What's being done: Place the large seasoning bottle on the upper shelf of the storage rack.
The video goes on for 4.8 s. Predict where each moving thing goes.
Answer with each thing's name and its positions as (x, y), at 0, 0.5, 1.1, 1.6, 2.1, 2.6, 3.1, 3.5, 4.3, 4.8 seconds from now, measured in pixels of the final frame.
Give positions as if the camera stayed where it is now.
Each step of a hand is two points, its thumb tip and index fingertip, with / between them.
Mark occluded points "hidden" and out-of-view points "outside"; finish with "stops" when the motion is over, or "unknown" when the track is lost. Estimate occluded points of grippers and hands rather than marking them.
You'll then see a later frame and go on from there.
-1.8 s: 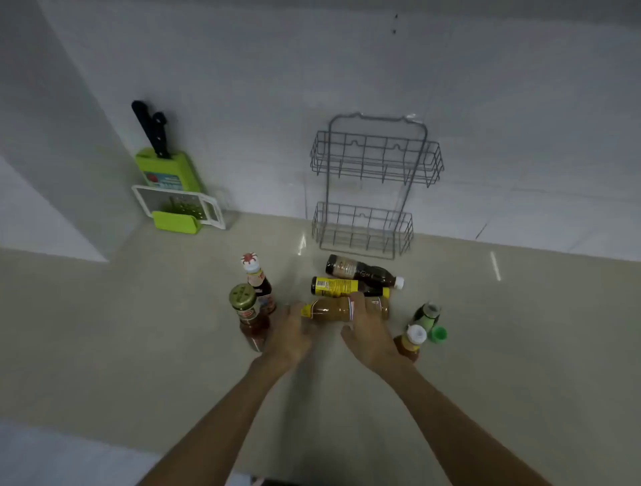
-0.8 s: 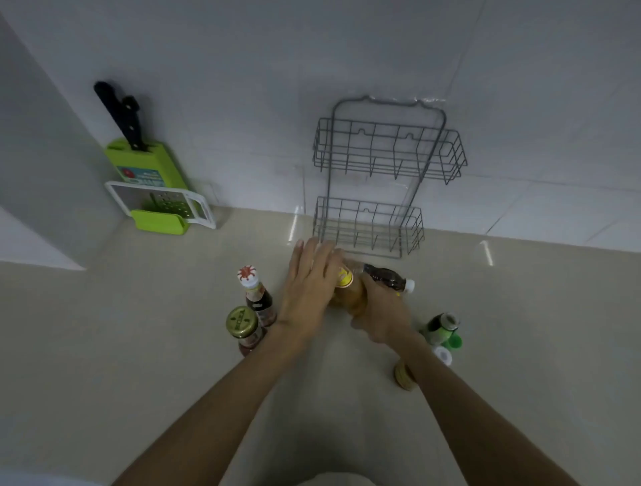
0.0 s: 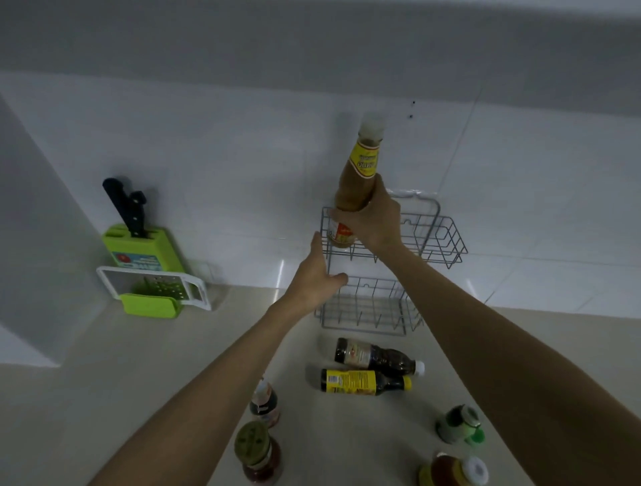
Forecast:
tall brown sauce bottle with yellow and red labels: (357, 184) (340, 195) stops
dark plastic bottle with white cap: (378, 358) (378, 358) (378, 358) (373, 355) (390, 297) (432, 200) (372, 211) stops
Maggi bottle with yellow cap and label: (364, 382) (364, 382) (364, 382) (364, 382) (364, 382) (364, 382) (364, 382) (364, 382) (374, 306) (436, 202)
left hand: (349, 274)/(319, 229) (347, 280)/(316, 233) (361, 377)/(361, 341) (351, 400)/(354, 364) (374, 345)/(355, 322) (367, 265)/(315, 221) (349, 244)/(331, 213) (335, 331)/(317, 310) (369, 340)/(359, 319) (364, 258)/(313, 213)
right hand: (327, 211)/(357, 186) (308, 215)/(351, 197) (392, 356)/(395, 336) (387, 364)/(387, 340) (418, 295)/(431, 256) (414, 212)/(457, 183) (362, 221)/(386, 187) (376, 381)/(366, 342) (394, 310)/(404, 274) (428, 215)/(441, 184)

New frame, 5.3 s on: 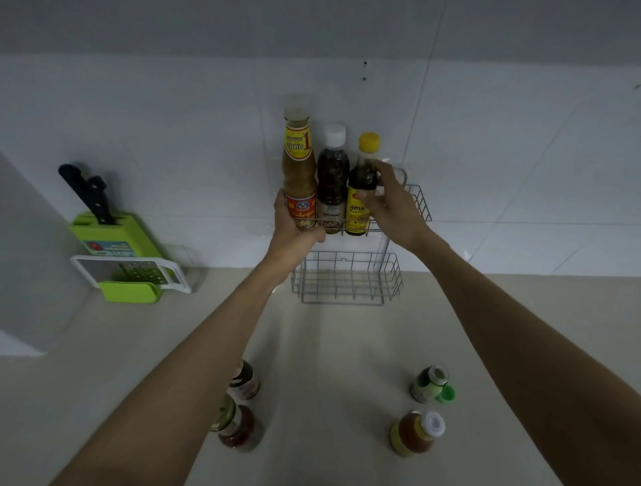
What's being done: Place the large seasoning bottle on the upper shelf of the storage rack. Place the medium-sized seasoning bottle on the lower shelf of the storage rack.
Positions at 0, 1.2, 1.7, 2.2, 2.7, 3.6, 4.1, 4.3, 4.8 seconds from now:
red ketchup bottle with gold lid: (235, 424) (208, 444) (224, 458) (255, 443) (320, 292) (305, 261) stops
left hand: (324, 238)/(292, 188) (246, 440)/(243, 423) (267, 430)/(259, 425) (296, 411)/(286, 406) (332, 344)/(309, 302) (284, 299)/(302, 282) (261, 288)/(265, 273) (209, 356)/(215, 326) (251, 387)/(247, 373)
right hand: (357, 192)/(366, 165) (193, 431)/(206, 391) (229, 383)/(230, 360) (255, 364)/(272, 356) (306, 306)/(316, 279) (298, 263)/(311, 240) (310, 269)/(320, 252) (260, 304)/(256, 298) (228, 363)/(222, 354)

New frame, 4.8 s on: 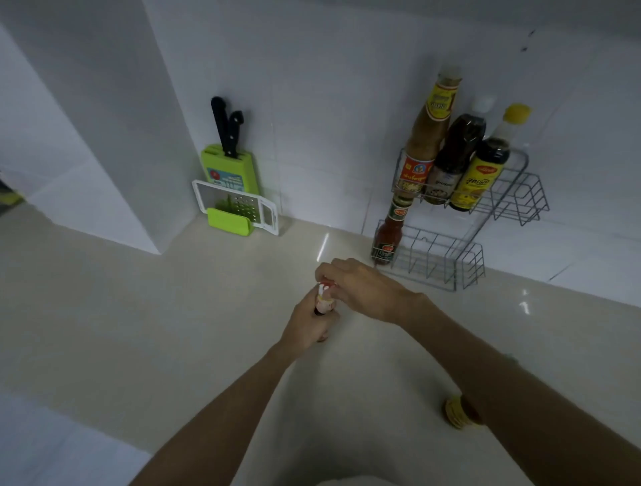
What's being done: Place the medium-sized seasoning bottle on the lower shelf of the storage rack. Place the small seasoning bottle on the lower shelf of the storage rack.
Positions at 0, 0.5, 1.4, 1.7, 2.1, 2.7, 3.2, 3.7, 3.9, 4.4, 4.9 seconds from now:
dark sauce bottle with red and white cap: (324, 309) (324, 356) (353, 326) (389, 300) (404, 303) (434, 261) (414, 238) stops
orange chili sauce bottle with yellow label: (464, 411) (464, 411) (464, 411) (464, 411) (464, 411) (464, 411) (464, 411) (464, 411) (464, 411) (464, 411) (477, 402)
white bottle cap: (473, 394) (473, 394) (473, 394) (473, 394) (473, 394) (473, 394) (473, 394) (473, 394) (483, 394) (510, 392) (543, 389)
left hand: (336, 319)/(337, 305) (339, 358)/(351, 355) (385, 312)/(380, 317) (402, 344)/(404, 314) (422, 328)/(416, 306) (406, 303)/(400, 257) (395, 258)/(387, 221) (402, 264)/(393, 227) (407, 309)/(403, 271) (446, 407)/(450, 360) (498, 431)/(484, 403)
right hand: (327, 290)/(323, 282) (362, 295)/(345, 275) (370, 277)/(382, 281) (392, 215)/(422, 245) (401, 244)/(420, 246) (427, 266)/(439, 249) (410, 234)/(421, 227) (441, 247)/(449, 225) (491, 298)/(483, 278) (504, 422)/(473, 398) (541, 391)/(552, 394)

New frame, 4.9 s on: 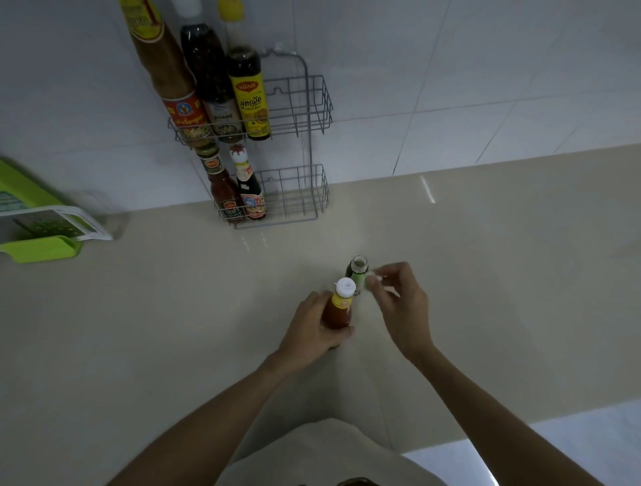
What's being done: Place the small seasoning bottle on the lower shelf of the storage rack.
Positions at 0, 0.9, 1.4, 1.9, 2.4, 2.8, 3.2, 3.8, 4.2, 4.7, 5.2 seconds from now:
orange chili sauce bottle with yellow label: (339, 312) (273, 336) (285, 267) (292, 194) (268, 179) (269, 183) stops
small dark bottle with green label: (357, 274) (357, 274) (357, 274) (357, 274) (357, 274) (357, 274) (357, 274) (353, 271) (318, 272) (300, 287) (310, 265)
green bottle cap: (374, 283) (374, 283) (374, 283) (374, 283) (374, 283) (374, 283) (374, 283) (368, 235) (341, 241) (324, 242) (331, 233)
white bottle cap: (375, 278) (333, 237) (301, 205) (309, 164) (264, 152) stops
left hand: (353, 329)/(340, 311) (288, 352)/(296, 333) (306, 309)/(292, 261) (274, 237)/(241, 200) (268, 218)/(241, 185) (267, 219)/(243, 188) (315, 265)/(300, 228) (367, 279)/(356, 274) (328, 284)/(327, 276) (319, 292)/(319, 289) (327, 280)/(319, 272)
right hand: (372, 280)/(380, 278) (298, 257)/(334, 270) (280, 203)/(303, 216) (283, 196)/(298, 177) (258, 183)/(269, 166) (270, 185)/(275, 162) (385, 270)/(364, 255) (368, 241)/(367, 228) (343, 244)/(329, 234) (327, 248)/(311, 238) (311, 231)/(328, 234)

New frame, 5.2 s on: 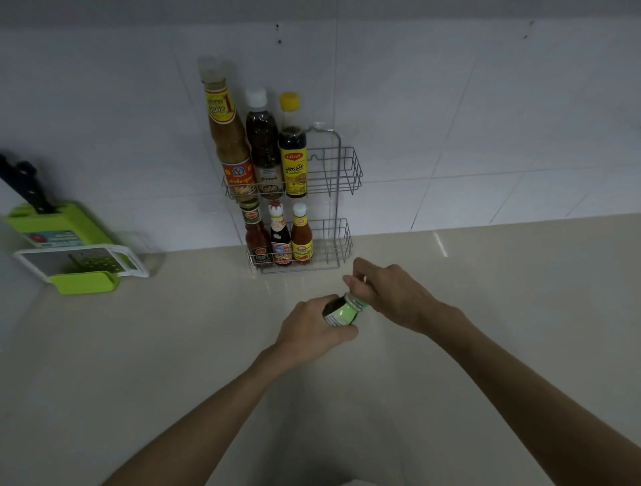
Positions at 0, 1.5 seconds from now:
small dark bottle with green label: (339, 314) (331, 293)
green bottle cap: (362, 285) (356, 267)
left hand: (355, 330)/(347, 321) (344, 320)/(328, 287)
right hand: (343, 282)/(358, 286) (339, 265)/(351, 278)

